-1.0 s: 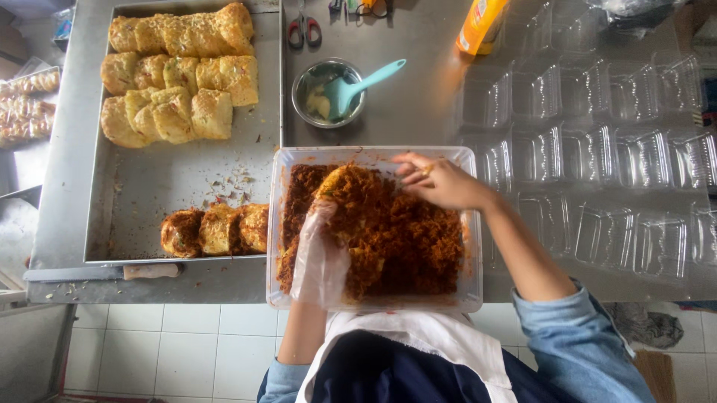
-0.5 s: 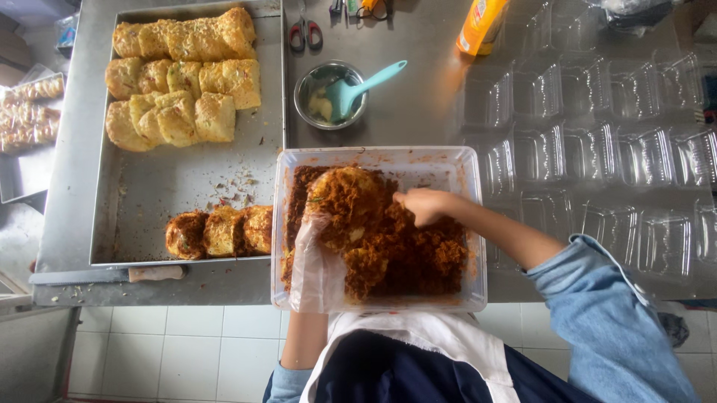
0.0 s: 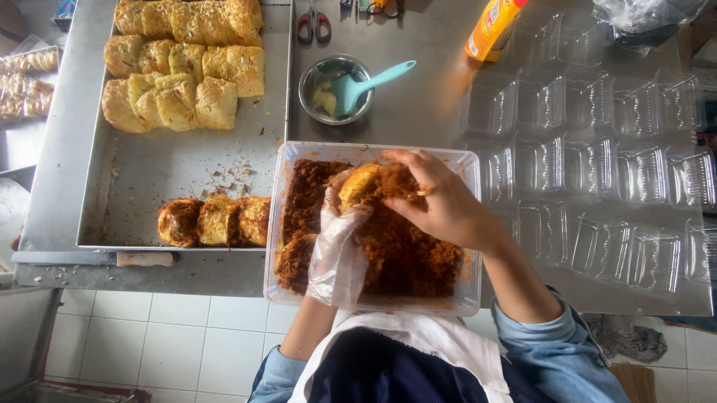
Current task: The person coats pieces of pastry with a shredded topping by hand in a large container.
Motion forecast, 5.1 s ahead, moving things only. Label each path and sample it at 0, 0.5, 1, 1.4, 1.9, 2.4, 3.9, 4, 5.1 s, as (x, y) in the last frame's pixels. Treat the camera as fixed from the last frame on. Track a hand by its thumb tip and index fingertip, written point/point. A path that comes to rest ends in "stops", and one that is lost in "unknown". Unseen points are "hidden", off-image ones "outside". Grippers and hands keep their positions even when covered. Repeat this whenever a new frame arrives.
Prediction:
pastry roll coated in shredded topping: (369, 188) (364, 195) (366, 195) (369, 193) (366, 202) (346, 206) (339, 199) (342, 201) (352, 198)
left hand: (360, 212)/(346, 175) (366, 215)/(354, 178) (362, 216)/(351, 182) (359, 213)/(356, 181) (362, 221)/(353, 184) (329, 201)/(329, 187) (309, 196)/(321, 183) (314, 199)/(323, 187) (345, 211)/(333, 186)
right hand: (387, 204)/(384, 154) (365, 201)/(369, 182) (393, 194)/(380, 178) (386, 211)/(383, 192) (376, 202)/(371, 191) (406, 183)/(409, 169) (397, 247)/(387, 233) (397, 236)/(399, 232) (363, 211)/(363, 203)

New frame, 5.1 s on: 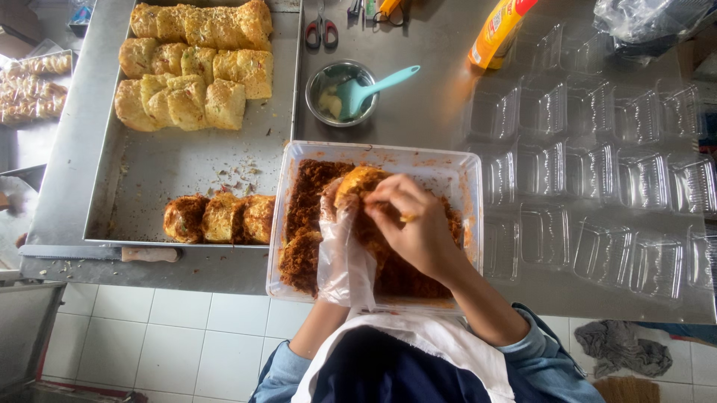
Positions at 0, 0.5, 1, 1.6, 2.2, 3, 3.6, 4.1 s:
pastry roll coated in shredded topping: (361, 195) (366, 203) (367, 197) (369, 194) (352, 191) (353, 192) (351, 191) (346, 192)
left hand: (353, 207)/(341, 184) (353, 206)/(360, 191) (345, 204)/(359, 203) (340, 207)/(362, 206) (342, 212)/(349, 208) (349, 223)/(343, 205) (331, 209)/(337, 206) (340, 204)/(332, 186)
right hand: (371, 208)/(371, 200) (369, 198)/(376, 197) (371, 208)/(379, 213) (364, 224)/(375, 223) (384, 234)/(380, 230) (441, 196)/(442, 190) (395, 214)/(395, 207) (383, 220)/(385, 209)

